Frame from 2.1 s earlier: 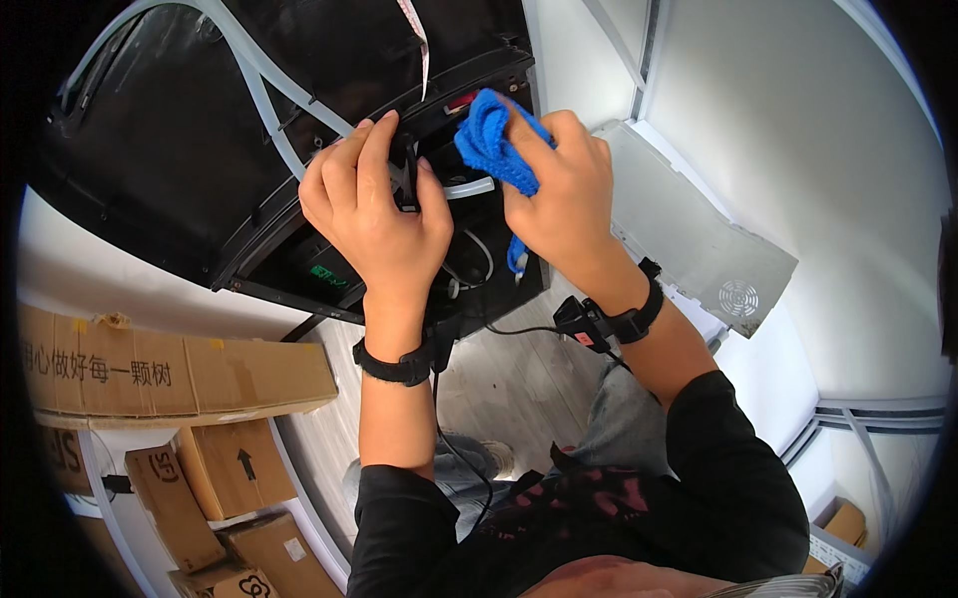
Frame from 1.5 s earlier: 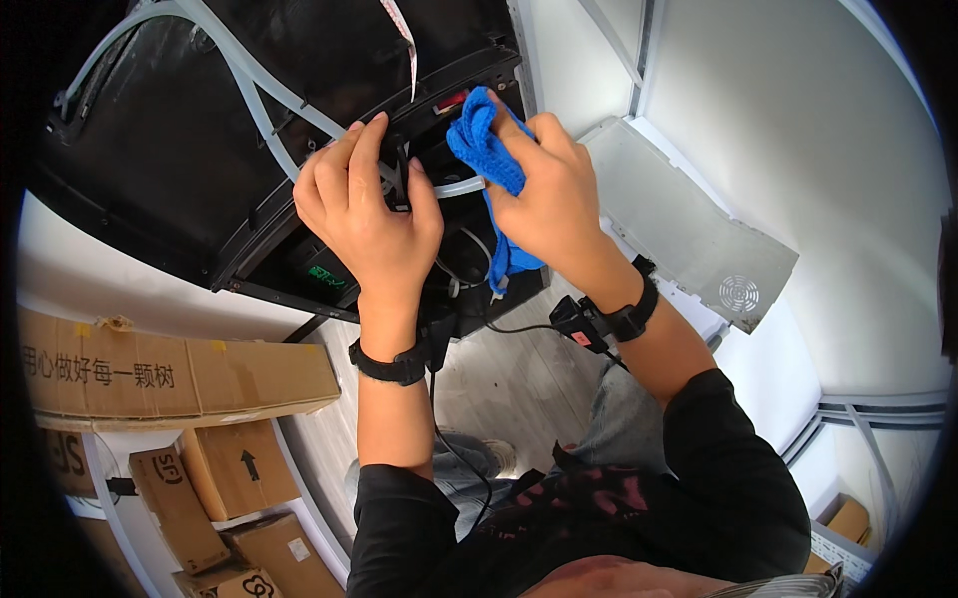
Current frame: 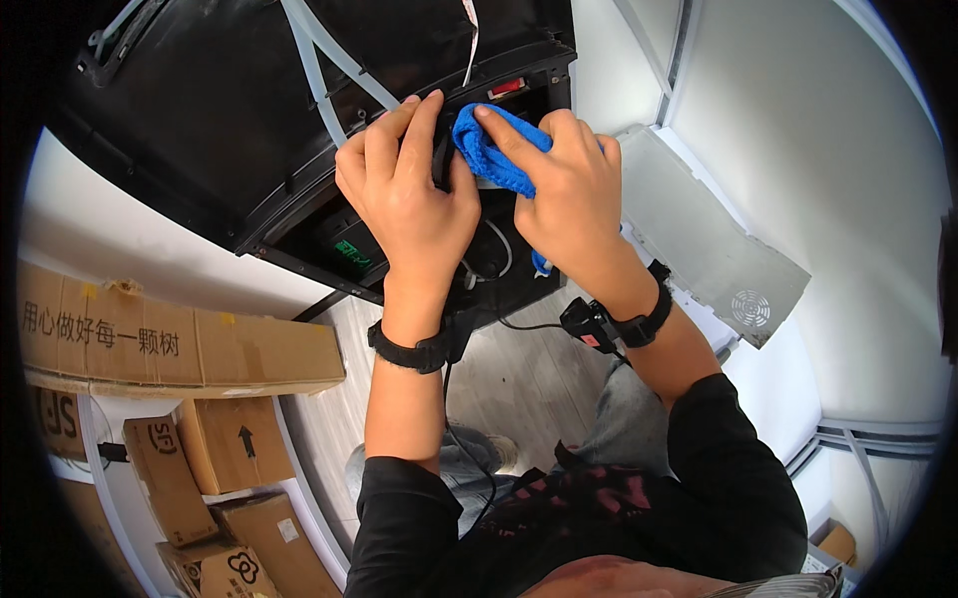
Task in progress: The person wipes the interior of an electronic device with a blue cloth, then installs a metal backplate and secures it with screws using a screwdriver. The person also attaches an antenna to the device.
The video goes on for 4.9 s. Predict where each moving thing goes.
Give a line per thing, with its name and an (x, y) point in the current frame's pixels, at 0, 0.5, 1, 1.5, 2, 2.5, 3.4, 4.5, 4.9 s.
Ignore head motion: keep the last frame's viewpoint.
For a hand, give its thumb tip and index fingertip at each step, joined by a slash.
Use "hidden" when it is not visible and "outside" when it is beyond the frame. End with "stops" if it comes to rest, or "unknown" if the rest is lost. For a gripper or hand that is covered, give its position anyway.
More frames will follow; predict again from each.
blue cloth: (491, 151) (497, 145) (493, 151) (493, 151) (496, 148) (513, 167) (485, 148) (490, 143) (494, 142)
right hand: (531, 175)/(484, 118) (537, 167)/(488, 108) (534, 171)/(486, 115) (531, 169)/(484, 117) (535, 164)/(485, 113) (544, 190)/(516, 127) (522, 174)/(479, 119) (527, 168)/(488, 115) (529, 169)/(486, 116)

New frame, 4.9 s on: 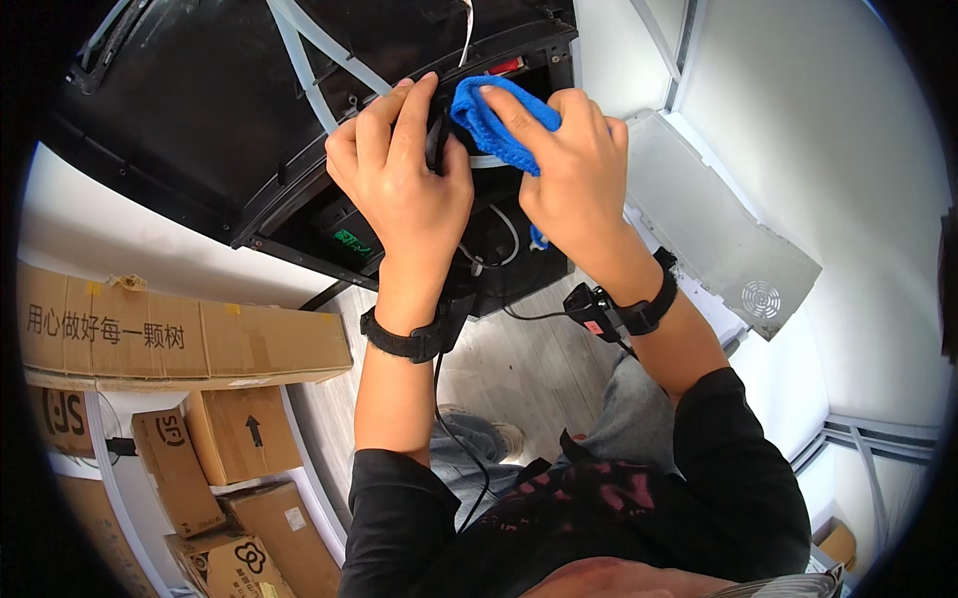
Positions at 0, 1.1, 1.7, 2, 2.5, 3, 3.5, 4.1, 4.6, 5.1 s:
blue cloth: (494, 126) (496, 133) (493, 128) (517, 142) (630, 316) (574, 322) (511, 339) (487, 330) (495, 299) (488, 330)
left hand: (439, 139)/(437, 77) (437, 136)/(437, 77) (446, 135)/(441, 79) (446, 135)/(437, 77) (545, 264)/(532, 200) (552, 307)/(548, 284) (481, 323)/(455, 285) (465, 333)/(435, 328) (498, 303)/(476, 316) (517, 349)/(488, 302)
right hand: (531, 153)/(485, 99) (535, 158)/(486, 102) (537, 151)/(480, 97) (546, 160)/(499, 100) (632, 304)/(632, 221) (602, 320)/(589, 261) (562, 316)/(588, 250) (533, 301)/(545, 286) (514, 296)/(532, 283) (501, 349)/(502, 326)

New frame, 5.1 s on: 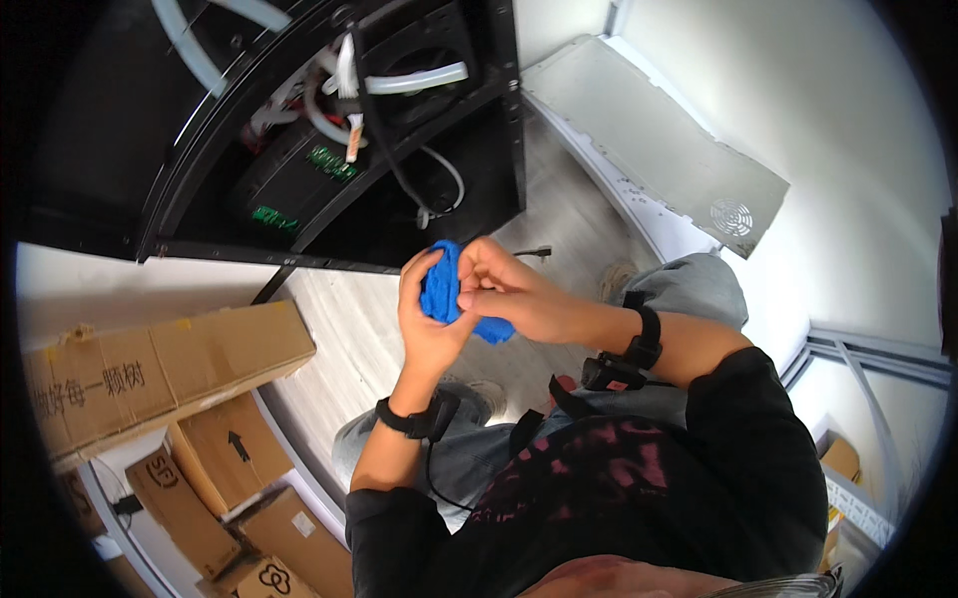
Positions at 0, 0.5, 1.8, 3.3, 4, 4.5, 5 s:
blue cloth: (445, 287) (516, 295) (784, 284) (757, 290) stops
left hand: (481, 302)/(440, 254) (506, 294)/(489, 259) (776, 309)/(762, 297) (645, 246)/(641, 243) (627, 209)/(623, 202) (639, 210)/(632, 201) (649, 216)/(647, 216)
right hand: (463, 306)/(460, 279) (523, 315)/(528, 249) (795, 271)/(784, 272) (676, 243)/(677, 241) (650, 227)/(649, 229) stops

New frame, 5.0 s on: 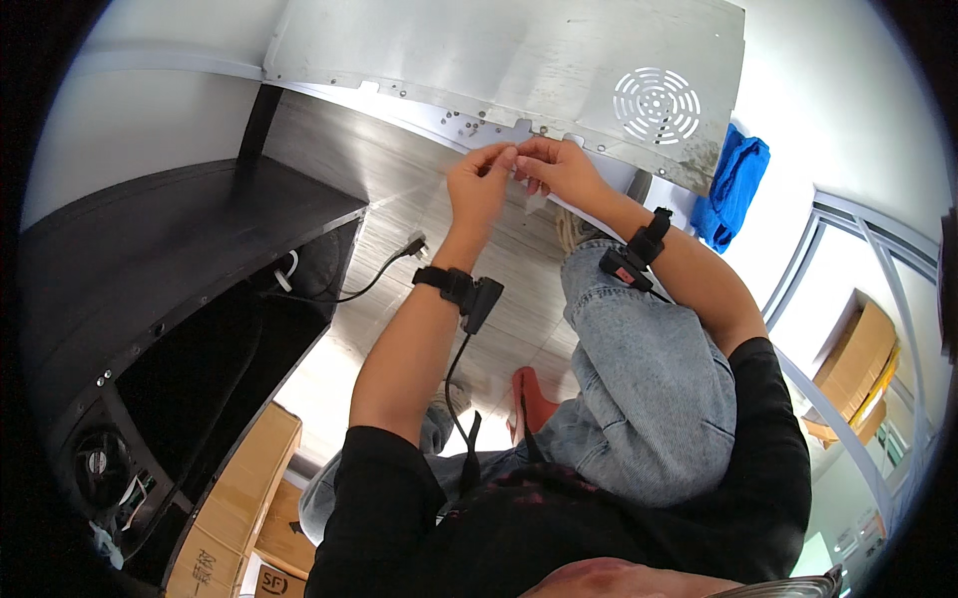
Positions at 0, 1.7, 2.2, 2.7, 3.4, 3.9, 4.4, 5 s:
metal backplate with round vent: (516, 66) (491, 26) outside outside (525, 435) (357, 400) (315, 492) (231, 336)
left hand: (511, 149)/(512, 146) (541, 111)/(542, 116) (442, 70)/(463, 76) (379, 426)/(522, 308) (425, 492)/(425, 429) (235, 359)/(142, 278) (220, 436)/(187, 389) (192, 443)/(181, 419)
right hand: (521, 159)/(513, 161) (732, 35)/(722, 56) unknown

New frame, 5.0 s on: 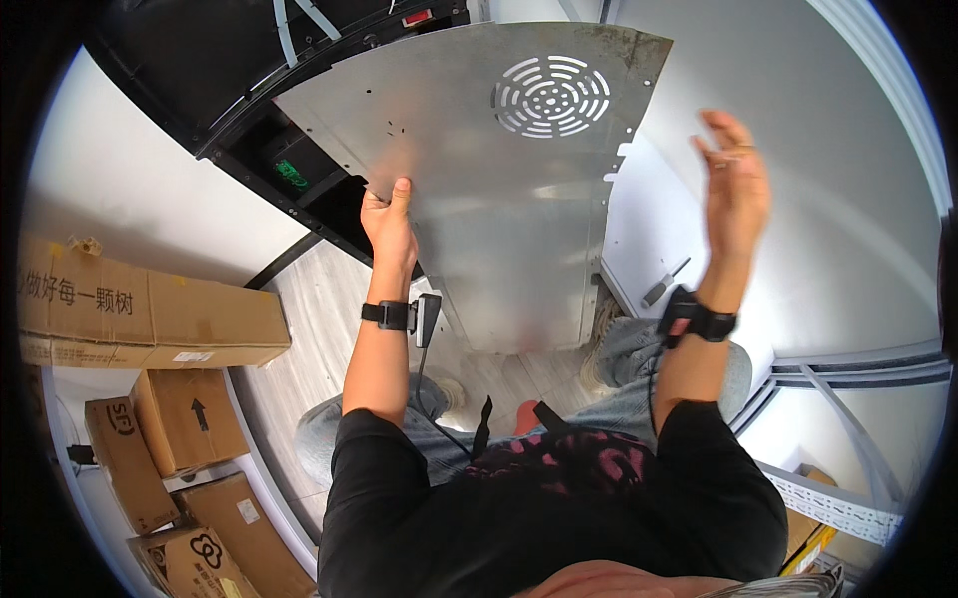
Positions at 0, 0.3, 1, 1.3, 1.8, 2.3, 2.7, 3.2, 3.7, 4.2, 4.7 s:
metal backplate with round vent: (501, 172) (500, 171) (511, 176) (508, 172) (511, 168) (512, 177) (519, 172) (543, 158) (533, 144) (500, 148) (480, 189)
black power cord: (407, 192) (407, 192) (407, 192) (407, 192) (407, 192) (407, 192) (407, 192) (413, 189) (393, 257) (366, 302) (332, 307)
left hand: (405, 175)/(398, 167) (405, 179)/(395, 174) (437, 188)/(428, 184) (430, 181)/(423, 178) (427, 179)/(423, 174) (434, 182)/(426, 178) (444, 177)/(434, 178) (427, 189)/(409, 176) (388, 237)/(395, 248) (363, 279)/(382, 299) (326, 301)/(341, 301)
right hand: (741, 156)/(714, 157) (622, 155)/(608, 158) (633, 145)/(624, 143) (635, 139)/(622, 136) (622, 146)/(611, 147) (625, 148)/(617, 147) (641, 143)/(634, 140) (674, 135)/(666, 131) (665, 113)/(656, 108) (630, 110)/(622, 106) (589, 156)/(580, 155)

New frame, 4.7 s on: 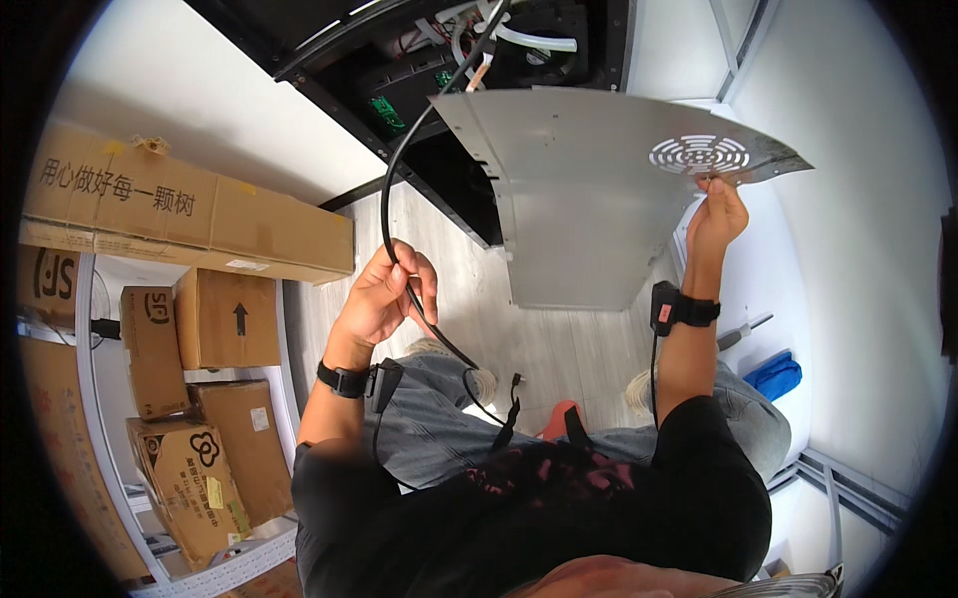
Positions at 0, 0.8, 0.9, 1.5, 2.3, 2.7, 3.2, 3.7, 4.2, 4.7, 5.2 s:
metal backplate with round vent: (591, 179) (546, 175) (547, 172) (519, 182) (511, 176) (505, 165) (516, 164) (523, 162) (525, 163) (527, 161) (535, 160)
black power cord: (401, 272) (488, 264) (484, 259) (497, 213) stops
left hand: (397, 265)/(413, 268) (489, 319)/(497, 303) (485, 303)/(494, 288) (420, 180)/(415, 175) (408, 165)/(417, 188) (397, 163)/(390, 175) (486, 55)/outside (486, 57)/outside (494, 56)/outside (492, 55)/outside (484, 58)/(530, 1)
right hand: (714, 182)/(705, 177) (643, 132)/(634, 140) (644, 126)/(633, 135) (626, 109)/(618, 115) (614, 92)/(606, 106) (606, 89)/(598, 102) (603, 89)/(593, 103) (595, 92)/(588, 107) (614, 88)/(606, 96) (625, 98)/(623, 109) (590, 65)/(603, 77)

